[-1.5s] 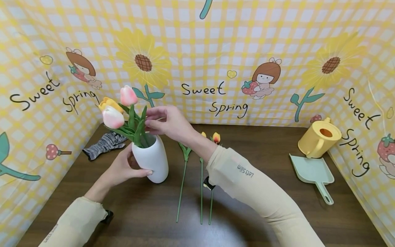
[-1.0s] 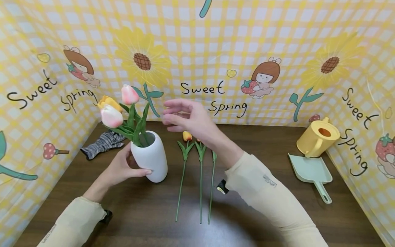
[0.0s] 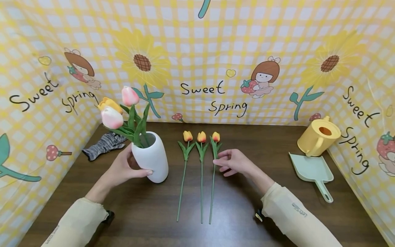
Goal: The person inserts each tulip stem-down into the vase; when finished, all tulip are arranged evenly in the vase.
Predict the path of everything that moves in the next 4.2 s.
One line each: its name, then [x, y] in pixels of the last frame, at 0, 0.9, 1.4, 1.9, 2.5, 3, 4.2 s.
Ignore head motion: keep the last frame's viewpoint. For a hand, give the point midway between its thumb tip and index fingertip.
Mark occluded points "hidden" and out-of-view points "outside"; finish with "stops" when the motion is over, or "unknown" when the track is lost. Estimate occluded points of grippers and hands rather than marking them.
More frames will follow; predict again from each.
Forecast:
orange-yellow tulip: [214, 169] [214, 169] [215, 169] [219, 169] [220, 167] [221, 161] [225, 141]
right hand: [209, 158] [206, 164] [207, 164] [208, 162] [209, 161] [210, 153] [219, 136]

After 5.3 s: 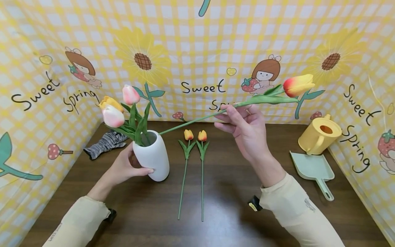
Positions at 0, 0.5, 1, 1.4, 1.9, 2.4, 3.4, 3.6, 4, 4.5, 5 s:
orange-yellow tulip: [235, 107] [215, 102] [193, 105] [177, 108] [164, 111] [158, 113] [148, 128] stops
right hand: [223, 111] [200, 107] [179, 112] [164, 115] [154, 118] [150, 118] [151, 120] [157, 119] [183, 125] [199, 146] [202, 157]

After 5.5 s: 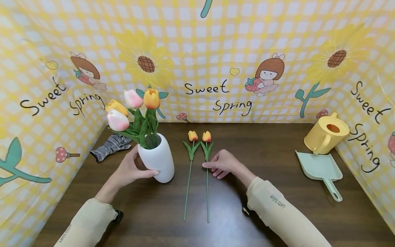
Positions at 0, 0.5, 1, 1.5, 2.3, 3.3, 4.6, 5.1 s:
orange-yellow tulip: [207, 168] [206, 169] [208, 169] [208, 169] [210, 169] [212, 160] [229, 152] [237, 137]
right hand: [200, 166] [198, 169] [200, 170] [201, 168] [202, 167] [206, 157] [225, 147] [231, 135]

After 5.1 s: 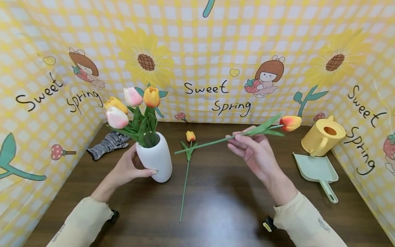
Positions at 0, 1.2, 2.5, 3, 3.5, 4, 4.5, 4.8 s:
orange-yellow tulip: [238, 137] [220, 117] [182, 115] [161, 118] [159, 121] [157, 128] stops
right hand: [231, 135] [203, 119] [171, 121] [155, 123] [153, 123] [153, 125] [163, 125] [171, 130]

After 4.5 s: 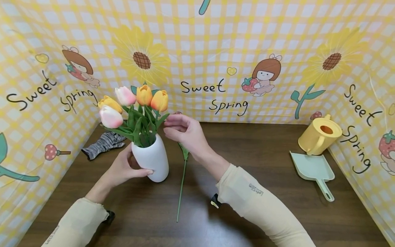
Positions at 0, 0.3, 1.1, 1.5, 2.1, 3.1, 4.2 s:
right hand: [159, 125] [167, 130] [184, 156] [181, 165] [179, 167] [177, 169] [178, 165]

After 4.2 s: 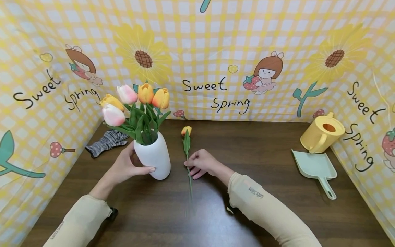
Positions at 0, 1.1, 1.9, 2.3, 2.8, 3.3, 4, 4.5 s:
orange-yellow tulip: [188, 162] [210, 143] [242, 115] [232, 110] [212, 110] [197, 115] [175, 118] [165, 119]
right hand: [180, 163] [204, 138] [227, 118] [214, 114] [195, 116] [181, 121] [162, 125] [156, 125]

